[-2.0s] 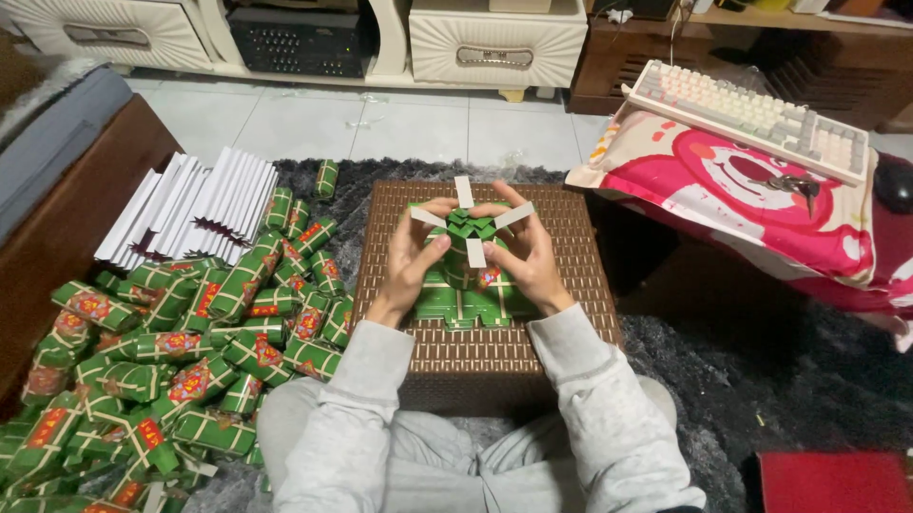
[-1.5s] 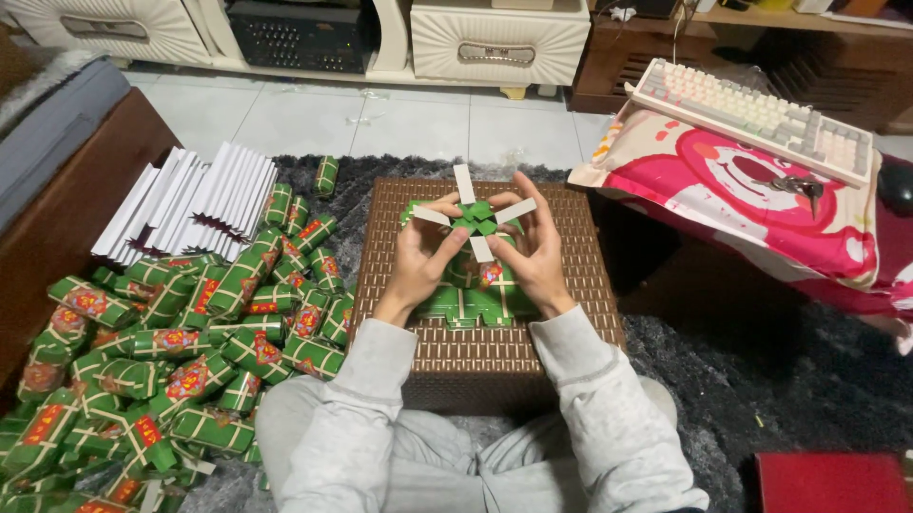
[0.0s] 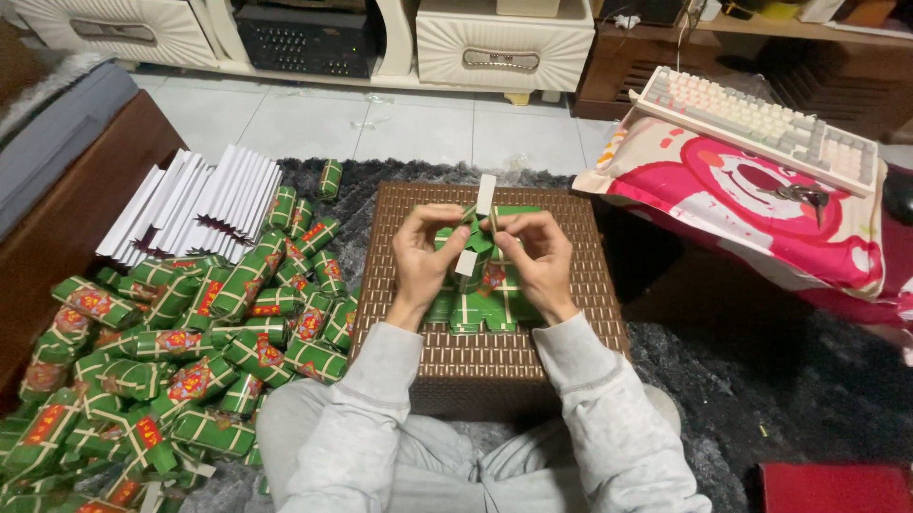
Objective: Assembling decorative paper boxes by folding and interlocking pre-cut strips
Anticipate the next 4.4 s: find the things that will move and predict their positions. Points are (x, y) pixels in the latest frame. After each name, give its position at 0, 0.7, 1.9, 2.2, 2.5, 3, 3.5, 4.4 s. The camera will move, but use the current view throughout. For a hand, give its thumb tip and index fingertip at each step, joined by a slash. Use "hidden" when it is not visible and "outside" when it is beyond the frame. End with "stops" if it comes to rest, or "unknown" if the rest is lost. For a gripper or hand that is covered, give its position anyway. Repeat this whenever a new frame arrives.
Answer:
green cylindrical paper box: (472, 239) (480, 232) (474, 229) (471, 227) (471, 221) (461, 227) (474, 225) (483, 228)
left hand: (470, 230)/(458, 216) (480, 232)/(483, 218) (474, 231)/(470, 232) (468, 227)/(463, 231) (474, 235)/(473, 213) (469, 233)/(453, 217) (487, 251)/(464, 211) (470, 231)/(475, 215)
right hand: (495, 236)/(505, 226) (491, 237)/(493, 227) (494, 227)/(496, 226) (489, 233)/(489, 236) (492, 233)/(494, 234) (511, 227)/(505, 212) (491, 238)/(502, 216) (497, 229)/(498, 218)

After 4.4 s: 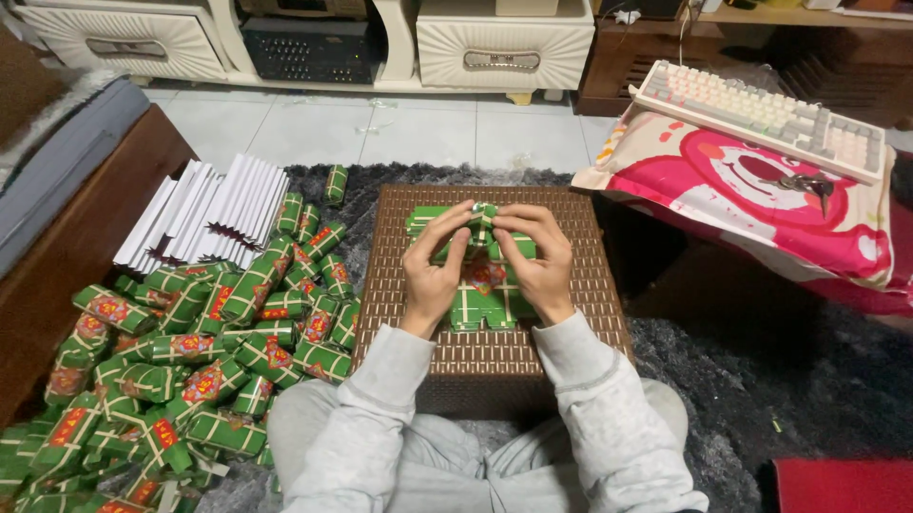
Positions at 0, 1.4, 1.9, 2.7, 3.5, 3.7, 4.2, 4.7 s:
green cylindrical paper box: (481, 228) (472, 222) (471, 224) (473, 226) (467, 205) (462, 207) (472, 211) (482, 217)
left hand: (468, 231)/(473, 215) (481, 241)/(478, 239) (474, 246)/(470, 245) (472, 237)/(465, 226) (413, 218)/(416, 205) (409, 219)/(416, 209) (427, 213)/(408, 196) (443, 226)/(451, 200)
right hand: (495, 228)/(496, 218) (495, 226)/(495, 223) (493, 228)/(494, 229) (495, 236)/(498, 236) (523, 208)/(521, 190) (517, 213)/(516, 198) (522, 217)/(519, 209) (526, 225)/(522, 187)

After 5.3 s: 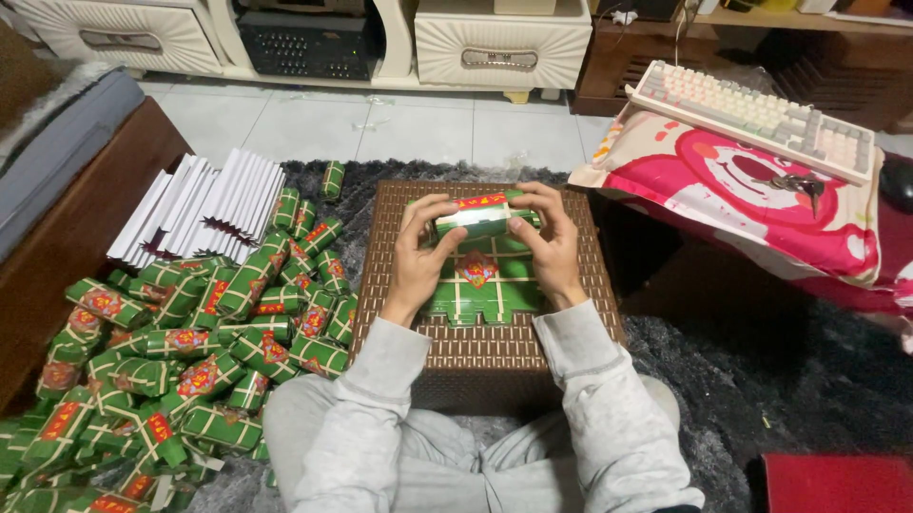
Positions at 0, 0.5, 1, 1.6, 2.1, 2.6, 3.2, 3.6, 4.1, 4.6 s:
green cylindrical paper box: (478, 217) (186, 288) (77, 366) stops
pre-cut green paper sheet with white back: (476, 262) (476, 262) (474, 257) (512, 194) (456, 159) (454, 160) (503, 145) (484, 151) (481, 159) (476, 177)
left hand: (462, 232)/(455, 208) (377, 199)/(409, 188) (468, 237)/(455, 213) (458, 225)/(420, 190) (426, 219)/(415, 207) (422, 217)/(413, 207) (433, 212)/(430, 203) (425, 215)/(423, 209) (446, 219)/(439, 214) (450, 221)/(438, 212)
right hand: (508, 223)/(515, 201) (543, 203)/(551, 185) (526, 242)/(530, 236) (593, 202)/(596, 195) (541, 211)/(536, 206) (522, 217)/(513, 215) (536, 213)/(535, 208) (515, 221)/(511, 219) (514, 221)/(512, 217) (523, 216)/(526, 211)

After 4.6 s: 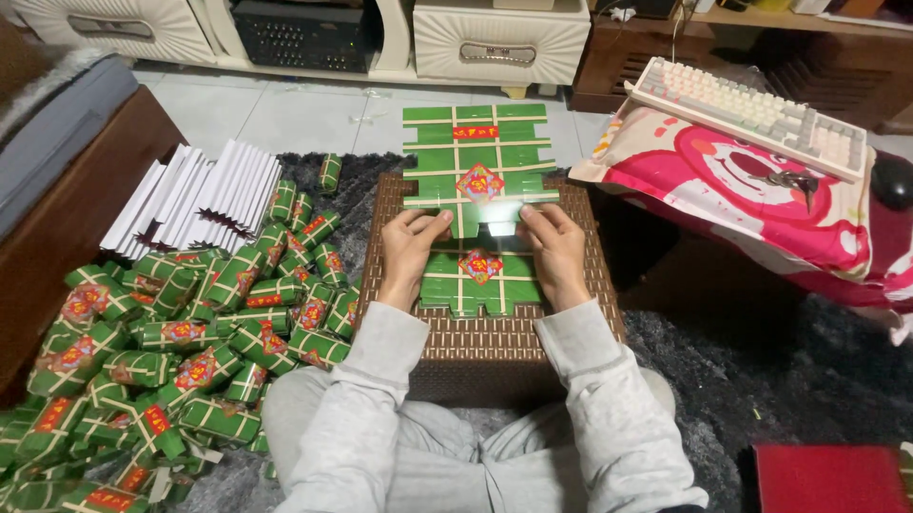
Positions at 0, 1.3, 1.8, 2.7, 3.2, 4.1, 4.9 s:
pre-cut green paper sheet with white back: (478, 170) (482, 175) (471, 200) (452, 220) stops
left hand: (451, 214)/(439, 206) (436, 214)/(443, 193) (422, 208)/(414, 200) (488, 265)/(486, 248) (484, 248)/(473, 242) (479, 252)/(475, 250) (464, 273)/(467, 255)
right hand: (523, 210)/(526, 205) (526, 216)/(515, 195) (540, 209)/(551, 189) (506, 230)/(514, 206) (500, 255)/(487, 240) (485, 257)/(486, 240) (485, 250)/(486, 237)

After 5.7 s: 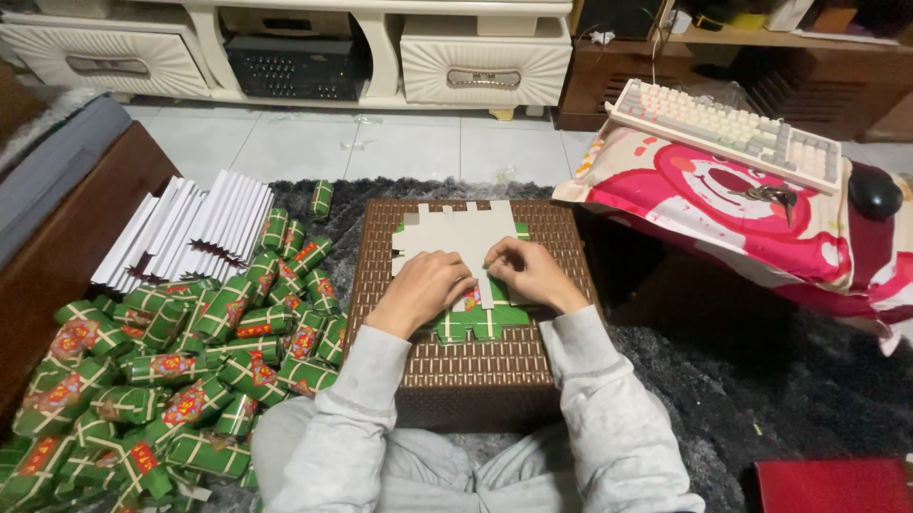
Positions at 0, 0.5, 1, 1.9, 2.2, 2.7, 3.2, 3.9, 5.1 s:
left hand: (474, 284)/(468, 283) (468, 273)/(467, 269) (465, 271)/(461, 273) (449, 290)/(449, 273) (458, 300)/(459, 281) (456, 287)/(458, 276) (444, 271)/(448, 272) (456, 272)/(447, 275) (456, 285)/(456, 271)
right hand: (490, 273)/(487, 262) (472, 272)/(474, 263) (472, 275)/(474, 269) (472, 273)/(471, 265) (478, 267)/(475, 259) (472, 280)/(470, 265) (459, 280)/(461, 276) (460, 279)/(466, 276) (467, 245)/(470, 249)

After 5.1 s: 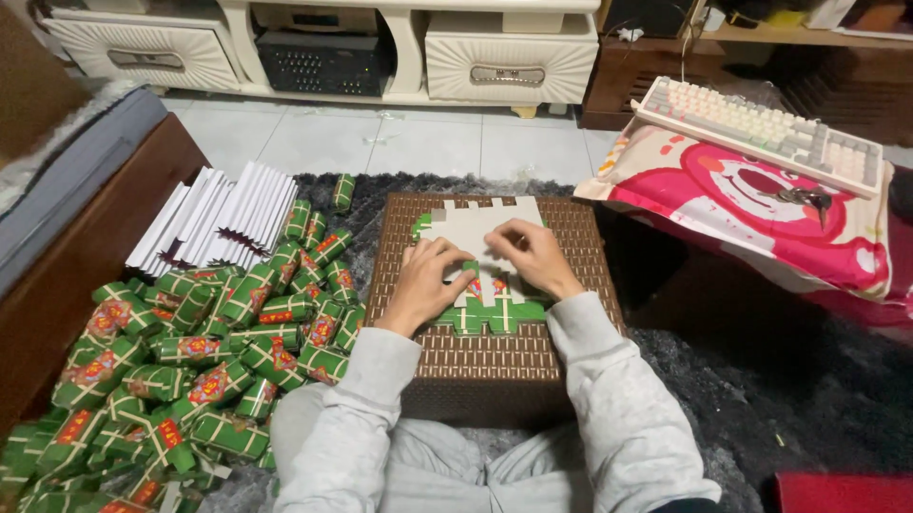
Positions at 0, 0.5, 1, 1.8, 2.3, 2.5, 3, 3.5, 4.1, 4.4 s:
pre-cut green paper sheet with white back: (482, 242) (484, 200) (489, 189) (485, 240) stops
left hand: (471, 279)/(471, 265) (421, 237)/(414, 225) (386, 222)/(387, 204) (462, 277)/(466, 276) (466, 278)/(469, 271) (459, 279)/(466, 264) (460, 271)/(460, 261) (457, 274)/(459, 264) (456, 271)/(467, 254) (467, 267)/(469, 259)
right hand: (483, 240)/(486, 244) (547, 213)/(574, 175) (533, 209)/(542, 201) (483, 280)/(489, 270) (470, 291)/(474, 285) (472, 272)/(474, 272) (470, 273)/(473, 271) stops

